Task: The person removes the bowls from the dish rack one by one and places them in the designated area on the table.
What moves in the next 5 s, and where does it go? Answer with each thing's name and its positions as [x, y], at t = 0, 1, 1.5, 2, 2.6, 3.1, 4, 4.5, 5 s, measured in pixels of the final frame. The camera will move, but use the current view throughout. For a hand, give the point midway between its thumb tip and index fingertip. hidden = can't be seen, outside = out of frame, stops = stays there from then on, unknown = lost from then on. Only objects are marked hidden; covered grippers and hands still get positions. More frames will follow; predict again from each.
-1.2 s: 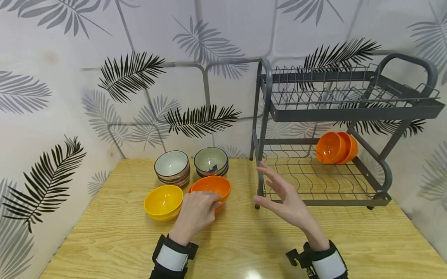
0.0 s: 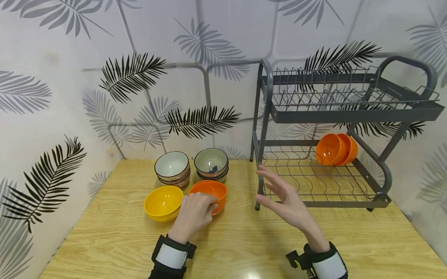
left hand: [219, 200] [219, 202] [218, 205] [218, 205] [219, 204] [219, 205] [217, 187] stops

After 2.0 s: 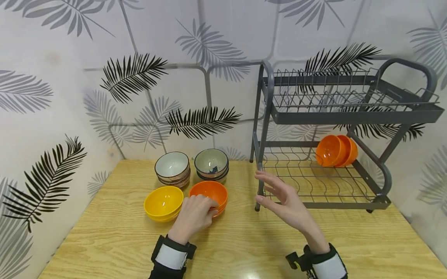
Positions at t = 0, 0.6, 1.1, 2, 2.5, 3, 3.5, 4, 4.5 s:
left hand: [218, 205] [219, 205] [219, 205] [217, 187] stops
right hand: [256, 182] [256, 182] [256, 183] [258, 181] [258, 181] [263, 178] [304, 154] [320, 148] [318, 152]

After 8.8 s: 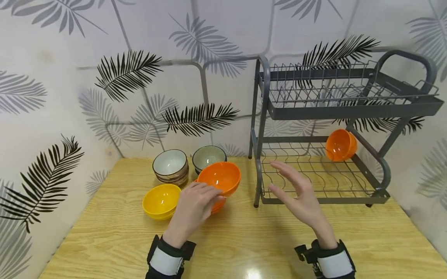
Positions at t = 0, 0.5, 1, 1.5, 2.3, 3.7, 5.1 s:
orange plastic bowl: [219, 180] [201, 180] [207, 185] [207, 186] [207, 190] stops
left hand: [226, 191] [215, 187] [218, 195] [221, 195] [221, 198] [222, 200] [228, 192]

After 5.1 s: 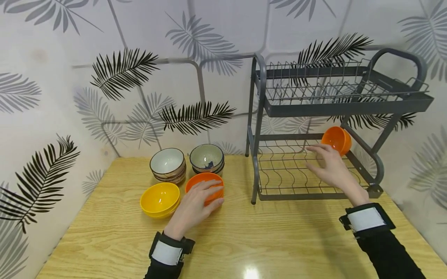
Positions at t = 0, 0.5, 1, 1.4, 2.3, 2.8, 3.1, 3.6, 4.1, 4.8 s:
orange plastic bowl: [337, 142] [337, 142] [337, 142] [336, 143] [335, 143] [333, 142] [331, 141] [331, 137] [330, 135] [309, 147]
right hand: [301, 155] [314, 150] [322, 148] [324, 144] [329, 139] [329, 137] [323, 137] [323, 134] [323, 129] [316, 138]

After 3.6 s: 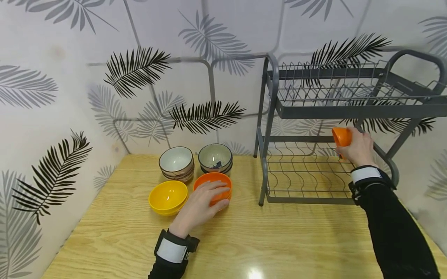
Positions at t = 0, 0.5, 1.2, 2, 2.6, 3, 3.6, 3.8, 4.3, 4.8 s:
orange plastic bowl: [344, 140] [344, 138] [321, 150] [268, 187] [255, 196] [251, 194] [233, 184] [228, 183] [220, 181] [217, 179]
right hand: [335, 137] [335, 131] [328, 141] [273, 168] [260, 175] [262, 174] [264, 167] [265, 167] stops

